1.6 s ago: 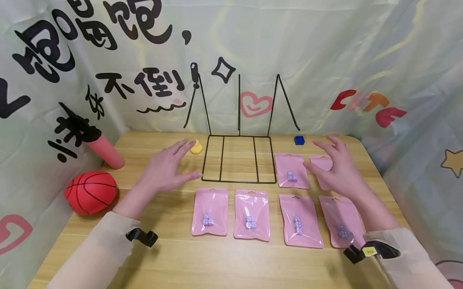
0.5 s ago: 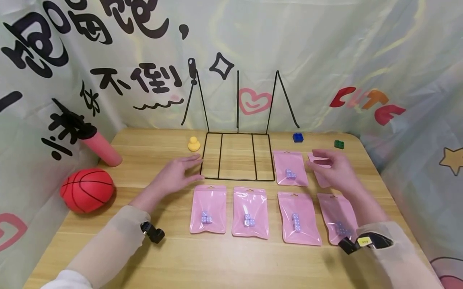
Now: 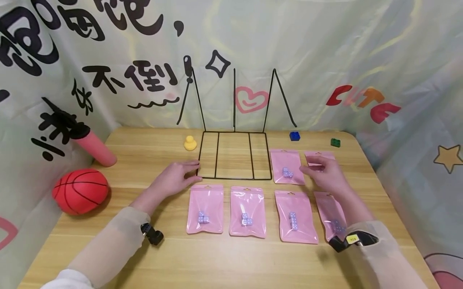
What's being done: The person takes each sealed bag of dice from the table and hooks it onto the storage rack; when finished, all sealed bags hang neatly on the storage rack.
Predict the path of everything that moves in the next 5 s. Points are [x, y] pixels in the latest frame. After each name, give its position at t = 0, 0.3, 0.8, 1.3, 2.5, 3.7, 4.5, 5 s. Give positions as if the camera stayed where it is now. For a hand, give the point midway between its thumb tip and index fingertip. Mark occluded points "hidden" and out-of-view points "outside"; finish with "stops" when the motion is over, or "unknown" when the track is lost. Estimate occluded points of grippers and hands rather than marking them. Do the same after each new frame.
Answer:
pink sealed bag of dice: [287, 167] [287, 167] [287, 167] [286, 167] [294, 160] [290, 164] [293, 148] [288, 142]
right hand: [308, 163] [306, 163] [303, 165] [303, 166] [310, 160] [311, 168] [312, 152] [307, 145]

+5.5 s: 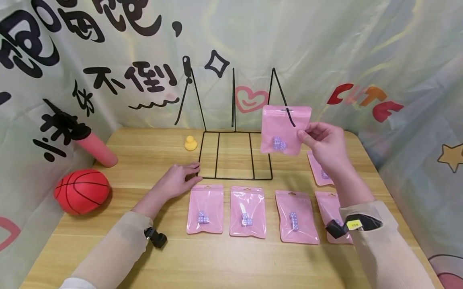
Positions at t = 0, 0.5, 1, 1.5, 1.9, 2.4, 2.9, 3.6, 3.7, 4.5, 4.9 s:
pink sealed bag of dice: [284, 129] [278, 114] [274, 111] stops
pink sealed bag of dice: [321, 170] [321, 170] [321, 170] [321, 170] [321, 170] [321, 170] [321, 170] [326, 170] [327, 170] [331, 159] [332, 154]
right hand: [303, 131] [298, 116] [298, 111] [311, 117] [323, 134] [335, 146] [347, 156] [346, 170] [346, 170] [348, 164] [349, 159]

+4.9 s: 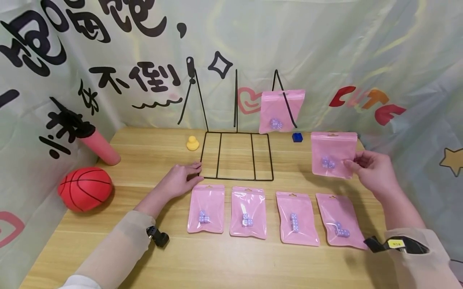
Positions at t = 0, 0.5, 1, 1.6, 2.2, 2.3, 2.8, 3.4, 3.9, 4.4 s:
pink sealed bag of dice: [333, 155] [324, 156] [304, 156] [293, 148] [287, 142] [287, 139] [284, 129] stops
right hand: [351, 161] [343, 162] [322, 161] [310, 156] [302, 150] [301, 148] [299, 137] [305, 138] [325, 161] [344, 185]

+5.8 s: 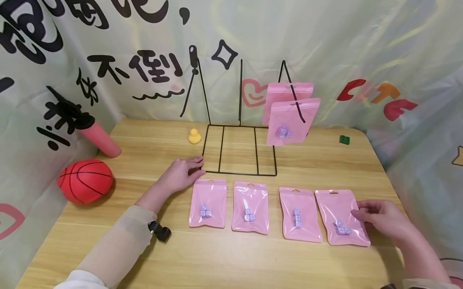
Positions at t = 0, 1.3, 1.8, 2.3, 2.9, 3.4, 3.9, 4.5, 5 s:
pink sealed bag of dice: [342, 218] [334, 177] [308, 165] [273, 157] [243, 145] [239, 139] [240, 125] [240, 112] [241, 106]
right hand: [360, 210] [355, 178] [328, 166] [295, 159] [265, 148] [259, 140] [258, 126] [255, 112] [255, 114]

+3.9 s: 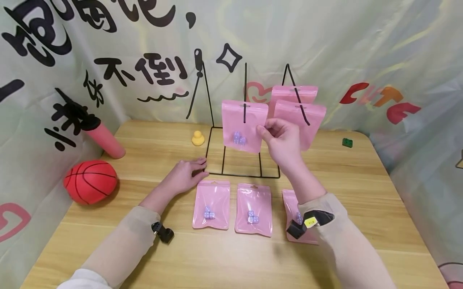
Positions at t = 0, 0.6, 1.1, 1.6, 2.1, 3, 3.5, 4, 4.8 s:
pink sealed bag of dice: [244, 127] [244, 114] [245, 109] stops
pink sealed bag of dice: [293, 214] [293, 214] [293, 214] [293, 214] [293, 214] [293, 214] [293, 214] [305, 219] [309, 219]
right hand: [263, 128] [259, 114] [259, 117] [264, 134] [288, 159] [321, 196] [323, 209] stops

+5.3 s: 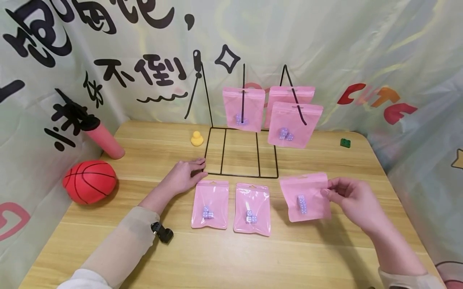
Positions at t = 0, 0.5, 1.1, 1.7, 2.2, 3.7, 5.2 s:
pink sealed bag of dice: [306, 197] [298, 176] [269, 159] [247, 148] [243, 143] [243, 125] [244, 125]
right hand: [327, 191] [320, 172] [292, 155] [270, 145] [264, 142] [263, 123] [276, 164]

